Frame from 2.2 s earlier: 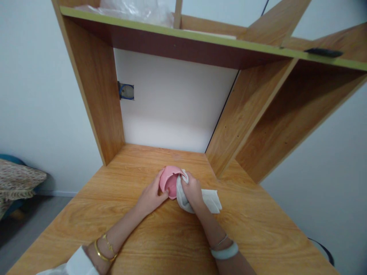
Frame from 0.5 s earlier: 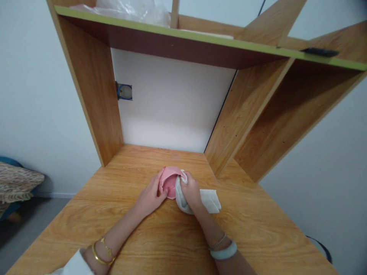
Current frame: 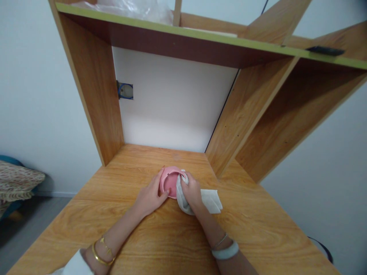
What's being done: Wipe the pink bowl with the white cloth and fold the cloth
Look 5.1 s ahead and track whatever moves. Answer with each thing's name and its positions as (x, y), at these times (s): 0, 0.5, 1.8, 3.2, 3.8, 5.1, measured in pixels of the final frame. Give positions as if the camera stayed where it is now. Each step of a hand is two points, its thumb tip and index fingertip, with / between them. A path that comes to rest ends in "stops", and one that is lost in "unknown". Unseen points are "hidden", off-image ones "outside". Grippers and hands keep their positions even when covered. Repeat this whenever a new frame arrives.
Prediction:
pink bowl: (171, 183) (170, 184) (154, 170) (204, 176) stops
white cloth: (202, 199) (202, 200) (168, 213) (170, 211) (161, 198) (166, 214)
left hand: (167, 189)/(163, 168) (168, 189)/(164, 169) (149, 170)/(147, 170) (162, 182)/(160, 184) (126, 183)/(126, 180) (121, 211)/(122, 209)
right hand: (182, 180)/(180, 173) (182, 180)/(180, 172) (174, 176)/(170, 178) (196, 197)/(196, 192) (189, 189)/(185, 188) (218, 208)/(216, 209)

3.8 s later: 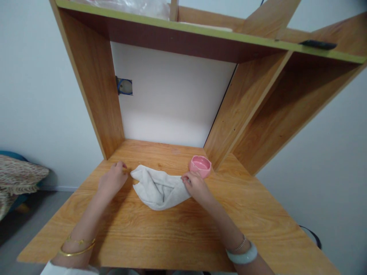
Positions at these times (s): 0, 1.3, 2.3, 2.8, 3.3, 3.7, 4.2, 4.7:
white cloth: (161, 189) (164, 201) (160, 190) (159, 182) (159, 182) (160, 186) (162, 184) (160, 181)
left hand: (127, 175)/(127, 172) (122, 197)/(124, 196) (120, 195)/(119, 194) (131, 168)/(132, 166) (120, 202)/(127, 196) (123, 186)/(124, 186) (152, 186)/(155, 184) (158, 187)/(159, 181)
right hand: (186, 180)/(182, 179) (212, 195)/(210, 196) (206, 194)/(204, 194) (190, 167)/(189, 168) (198, 195)/(189, 191) (197, 183)/(195, 184) (191, 178)/(197, 186) (175, 166)/(177, 165)

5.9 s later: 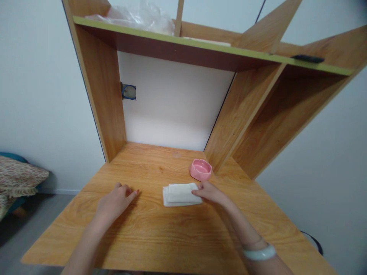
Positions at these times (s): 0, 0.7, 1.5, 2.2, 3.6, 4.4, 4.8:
white cloth: (182, 194) (209, 189) stops
left hand: (137, 190)/(130, 198) (159, 178)/(155, 184) stops
right hand: (194, 193)/(200, 196) (163, 190)/(163, 179) stops

